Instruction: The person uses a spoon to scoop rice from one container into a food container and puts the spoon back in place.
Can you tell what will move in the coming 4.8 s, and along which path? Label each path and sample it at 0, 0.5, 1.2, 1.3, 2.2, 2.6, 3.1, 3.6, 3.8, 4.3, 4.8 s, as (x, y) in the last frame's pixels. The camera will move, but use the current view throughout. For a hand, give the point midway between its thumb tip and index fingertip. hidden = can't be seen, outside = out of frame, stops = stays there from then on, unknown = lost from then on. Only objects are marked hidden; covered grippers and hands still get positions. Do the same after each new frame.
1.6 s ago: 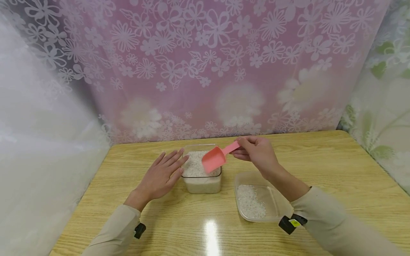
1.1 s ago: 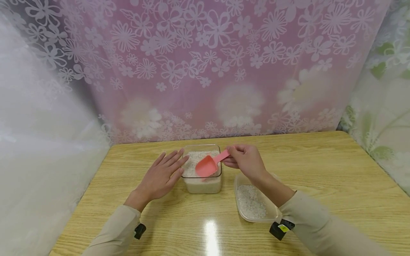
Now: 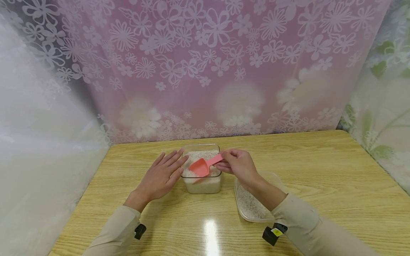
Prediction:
pink plastic scoop: (203, 166) (205, 165) (212, 158) (212, 158) (233, 156) (250, 161) (268, 173) (277, 185) (279, 187) (286, 189) (288, 191)
right hand: (224, 153) (227, 153) (236, 149) (238, 149) (259, 146) (278, 151) (296, 163) (305, 175) (307, 177) (314, 177) (316, 176)

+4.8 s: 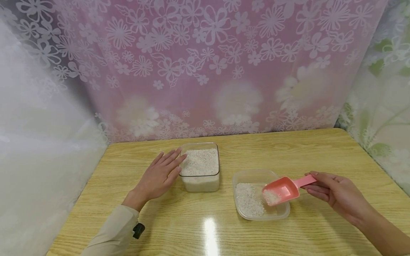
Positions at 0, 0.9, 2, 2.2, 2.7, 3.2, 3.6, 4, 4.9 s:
pink plastic scoop: (286, 189) (288, 190) (290, 191) (290, 192) (289, 184) (280, 164) (262, 150) (245, 146) (218, 147)
right hand: (314, 175) (316, 175) (314, 171) (312, 173) (314, 167) (309, 147) (290, 134) (271, 128) (237, 126)

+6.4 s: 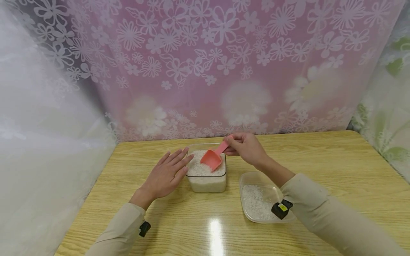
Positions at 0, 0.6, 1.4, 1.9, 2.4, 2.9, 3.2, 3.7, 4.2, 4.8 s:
pink plastic scoop: (214, 158) (214, 159) (214, 160) (217, 157) (218, 155) (228, 151) (237, 151) (251, 155) (270, 165) (281, 175)
right hand: (228, 141) (231, 142) (234, 142) (239, 141) (242, 140) (253, 136) (261, 137) (277, 142) (297, 151) (307, 160)

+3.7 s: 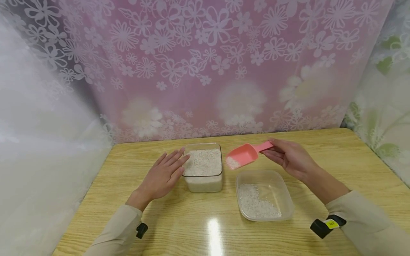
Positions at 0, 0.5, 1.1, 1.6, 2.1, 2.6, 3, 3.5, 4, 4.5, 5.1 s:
pink plastic scoop: (247, 154) (265, 163) (276, 173) (277, 175) (280, 175) (283, 176) (285, 177) (286, 177) (286, 178) (285, 156) (262, 142)
right hand: (272, 141) (291, 150) (301, 158) (303, 159) (306, 158) (307, 157) (308, 159) (308, 160) (308, 161) (316, 143) (292, 130)

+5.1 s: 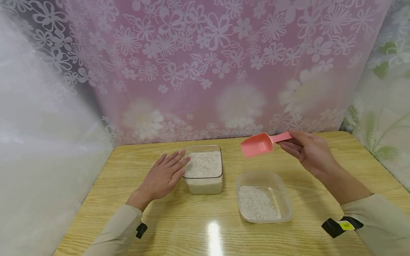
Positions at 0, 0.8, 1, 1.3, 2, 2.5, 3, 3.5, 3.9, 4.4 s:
pink plastic scoop: (262, 144) (230, 147) (225, 150) (218, 155) (210, 164) (208, 165) (207, 166) (207, 166) (210, 164) (213, 160)
right hand: (291, 132) (254, 132) (247, 134) (240, 136) (228, 147) (226, 150) (225, 150) (229, 150) (234, 149) (238, 147)

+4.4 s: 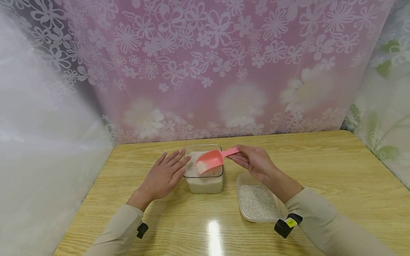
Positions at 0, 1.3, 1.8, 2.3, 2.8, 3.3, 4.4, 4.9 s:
pink plastic scoop: (214, 159) (252, 158) (276, 168) (285, 173) (286, 172) (286, 172) (294, 172) (295, 174)
right hand: (239, 146) (279, 147) (304, 158) (313, 164) (314, 161) (315, 159) (324, 158) (323, 160)

